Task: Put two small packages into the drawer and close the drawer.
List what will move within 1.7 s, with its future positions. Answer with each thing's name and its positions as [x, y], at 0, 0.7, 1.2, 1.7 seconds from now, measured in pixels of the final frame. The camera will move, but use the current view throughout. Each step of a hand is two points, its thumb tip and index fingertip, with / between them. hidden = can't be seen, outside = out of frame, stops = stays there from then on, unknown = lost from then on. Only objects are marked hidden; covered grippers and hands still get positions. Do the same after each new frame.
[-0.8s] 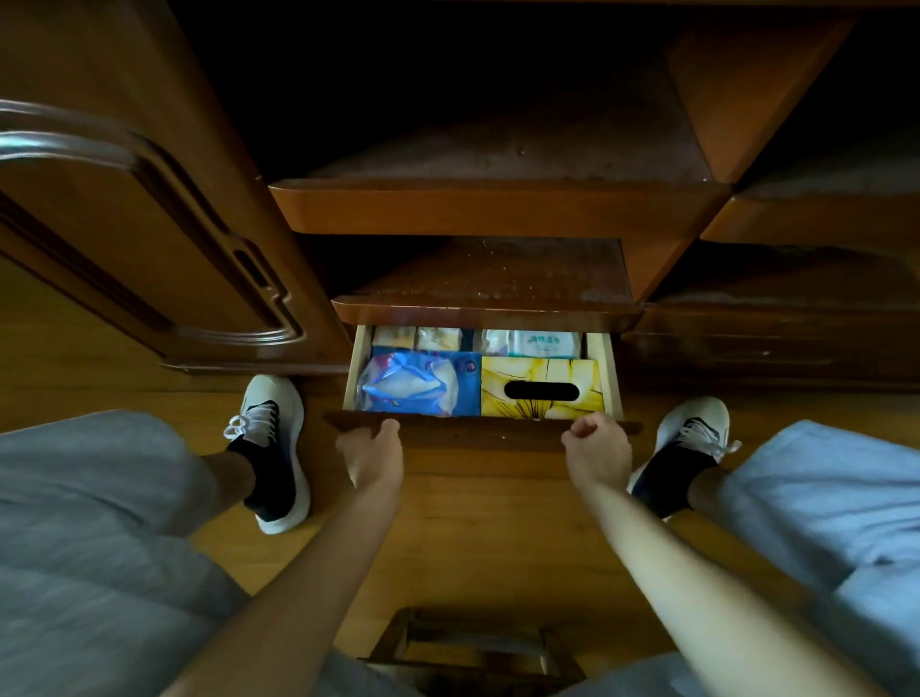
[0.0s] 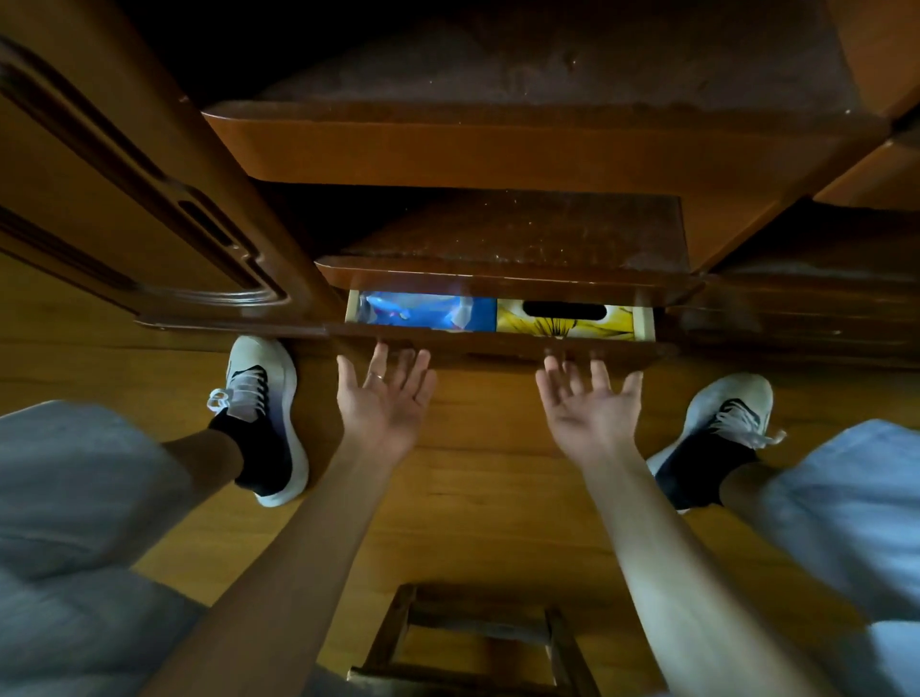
wooden drawer: [494, 345] [501, 296] stops
left hand: [351, 355]/[396, 343] [357, 300]/[395, 306] [345, 277]/[396, 300] [385, 289]/[398, 306]
right hand: [630, 368]/[588, 354] [630, 319]/[588, 317] [642, 295]/[588, 313] [601, 292]/[587, 308]

